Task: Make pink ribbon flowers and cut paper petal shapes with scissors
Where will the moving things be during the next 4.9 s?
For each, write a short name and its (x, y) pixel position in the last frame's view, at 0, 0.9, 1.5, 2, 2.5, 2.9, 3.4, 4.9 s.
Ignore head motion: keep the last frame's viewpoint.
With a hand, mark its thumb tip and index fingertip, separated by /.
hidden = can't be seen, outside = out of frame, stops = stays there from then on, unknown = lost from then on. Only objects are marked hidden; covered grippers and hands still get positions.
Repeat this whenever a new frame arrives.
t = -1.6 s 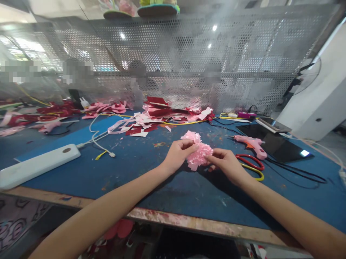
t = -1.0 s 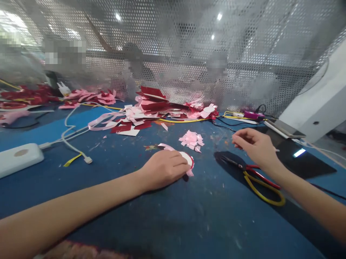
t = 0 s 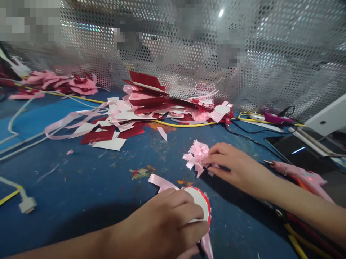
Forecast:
pink ribbon flower on a round white backing: (193, 209) (206, 187) (279, 249) (258, 247) outside stops
pink hot glue gun: (303, 177) (303, 177) (307, 181) (310, 185) (286, 163) (302, 161) outside hidden
small folded pink ribbon petal: hidden (257, 180) outside outside stops
small folded pink ribbon petal: hidden hidden hidden hidden hidden hidden (242, 219) (253, 230)
left hand: (199, 251)/(205, 236) (205, 181)/(205, 178) outside/(289, 251) outside/(266, 247) (251, 225)/(246, 227) (251, 225)/(236, 215) (252, 228)/(241, 198) (257, 238)/(245, 217)
right hand: (209, 167)/(200, 166) (282, 206)/(269, 193) unknown

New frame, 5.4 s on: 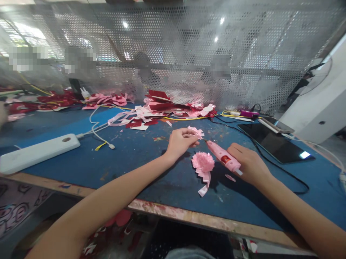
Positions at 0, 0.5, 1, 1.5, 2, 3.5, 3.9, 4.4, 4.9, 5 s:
pink ribbon flower on a round white backing: (203, 163) (203, 163) (205, 156) (212, 154) (214, 152) stops
pink hot glue gun: (223, 157) (244, 147) (249, 149) stops
left hand: (200, 138)/(197, 136) (199, 136)/(197, 134) (197, 136)/(195, 134) (201, 139)/(200, 137) (204, 140)/(201, 138) (205, 142)/(204, 143) (206, 142)/(205, 143) stops
right hand: (227, 157)/(230, 162) (239, 146)/(242, 143) (208, 160)/(212, 150) (215, 154)/(216, 144) (216, 150)/(218, 145) stops

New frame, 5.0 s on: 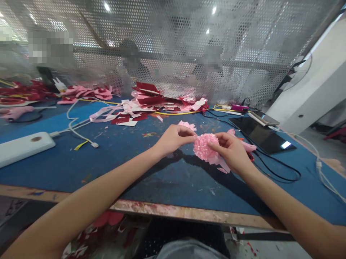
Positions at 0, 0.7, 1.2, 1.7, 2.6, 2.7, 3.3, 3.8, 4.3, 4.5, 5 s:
pink ribbon flower on a round white backing: (206, 147) (207, 146) (207, 146) (208, 144) (214, 156) (215, 158) (194, 151) (184, 152) (185, 156) (186, 164) (188, 168)
small folded pink ribbon petal: (222, 170) (222, 170) (222, 170) (222, 170) (222, 170) (222, 170) (222, 170) (220, 170) (209, 153) (206, 155) (199, 158)
small folded pink ribbon petal: (196, 137) (197, 137) (197, 137) (198, 137) hidden hidden hidden (173, 156) (177, 159) (177, 171) hidden
left hand: (198, 139)/(198, 139) (198, 139)/(198, 138) (199, 139)/(198, 138) (201, 141)/(199, 137) (199, 161)/(200, 162) (198, 162)/(200, 164) (182, 154)/(183, 155) (166, 162)/(168, 149) (178, 160)/(184, 149) (177, 160)/(183, 154) (196, 159)/(203, 156)
right hand: (207, 144)/(209, 140) (209, 144)/(212, 138) (209, 143)/(211, 138) (210, 141)/(212, 137) (219, 169)/(222, 177) (215, 171)/(221, 178) (230, 154)/(232, 141) (225, 172)/(223, 173) (211, 154)/(214, 157) (208, 157)/(210, 157) (207, 161)/(201, 164)

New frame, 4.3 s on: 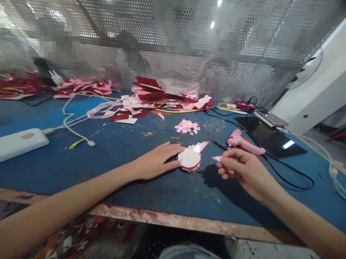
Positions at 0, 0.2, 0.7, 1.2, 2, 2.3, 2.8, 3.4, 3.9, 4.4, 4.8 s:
pink ribbon flower on a round white backing: (189, 159) (190, 169) stops
small folded pink ribbon petal: (217, 158) (214, 160) (208, 164) (219, 152) (218, 159) (218, 158) (217, 161) (215, 162) (210, 169) (207, 178) (206, 186)
small folded pink ribbon petal: (180, 162) (181, 177) hidden hidden hidden (181, 178) stops
left hand: (181, 163)/(187, 151) (181, 164)/(187, 157) (204, 166)/(211, 162) (219, 154)/(204, 147) (219, 162)/(205, 154) (222, 159)/(201, 148) (219, 163)/(200, 151) (214, 164)/(203, 155) (213, 165)/(204, 154) (210, 173)/(204, 159) (211, 181)/(207, 166)
right hand: (219, 160)/(222, 162) (217, 163)/(218, 163) (216, 169)/(210, 172) (218, 157)/(216, 149) (218, 157)/(214, 156) (222, 156)/(212, 146) (217, 159)/(214, 161) (215, 159)/(216, 163) (209, 166)/(211, 169) (207, 172)/(219, 170) (227, 149)/(235, 155)

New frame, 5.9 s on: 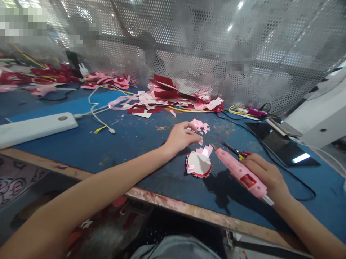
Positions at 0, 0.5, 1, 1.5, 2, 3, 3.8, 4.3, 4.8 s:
pink ribbon flower on a round white backing: (198, 164) (198, 164) (198, 164) (198, 164) (198, 164) (197, 164) (190, 181) stops
pink hot glue gun: (241, 173) (232, 175) (230, 175) (229, 176) (235, 162) (253, 165) stops
small folded pink ribbon petal: (201, 142) (204, 145) (205, 145) (204, 144) (210, 143) hidden (182, 192) stops
small folded pink ribbon petal: (190, 170) (190, 170) (190, 170) (190, 170) (190, 170) (189, 169) (176, 181) stops
left hand: (202, 139)/(196, 132) (206, 141)/(198, 136) (206, 142)/(198, 137) (206, 140)/(197, 137) (210, 141)/(202, 134) unknown
right hand: (242, 171)/(235, 169) (240, 168)/(231, 169) (240, 168)/(231, 169) (240, 168)/(230, 169) (244, 162)/(239, 161) (211, 164)/(205, 162) (206, 190)/(198, 187) (206, 190)/(198, 189) (201, 199)/(191, 191)

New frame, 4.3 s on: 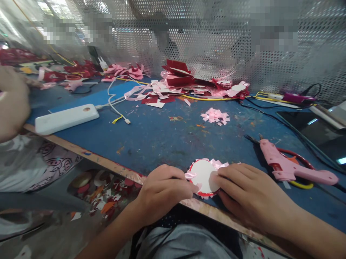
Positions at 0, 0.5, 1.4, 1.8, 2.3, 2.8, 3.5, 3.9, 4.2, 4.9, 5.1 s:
pink ribbon flower on a round white backing: (204, 178) (203, 177) (203, 176) (204, 177) (216, 155) (249, 130) (256, 125) (265, 136) (267, 142) (268, 140) (267, 138)
small folded pink ribbon petal: (196, 188) (196, 187) (195, 186) (196, 185) (210, 143) (257, 112) (265, 111) (275, 130) (274, 140) hidden hidden
small folded pink ribbon petal: (189, 176) (189, 175) (189, 175) (194, 161) (198, 146) (237, 110) (249, 105) (262, 119) (265, 128) (271, 125) (270, 122)
left hand: (188, 194)/(194, 195) (186, 193)/(194, 192) (187, 192)/(194, 194) (184, 191)/(194, 196) (164, 164)/(168, 164) (226, 63)/(268, 95) (261, 130)/(243, 131) (259, 139)/(241, 140) (258, 144)/(244, 145) (260, 143)/(246, 145) (255, 139)/(244, 143)
right hand: (223, 189)/(214, 186) (217, 198)/(205, 187) (221, 191)/(211, 172) (225, 190)/(206, 168) (227, 166)/(216, 163) (244, 144)/(230, 142) (272, 134)/(257, 124) (291, 135)/(271, 131) (282, 142)/(268, 139) (291, 144)/(275, 145) (283, 145)/(279, 139)

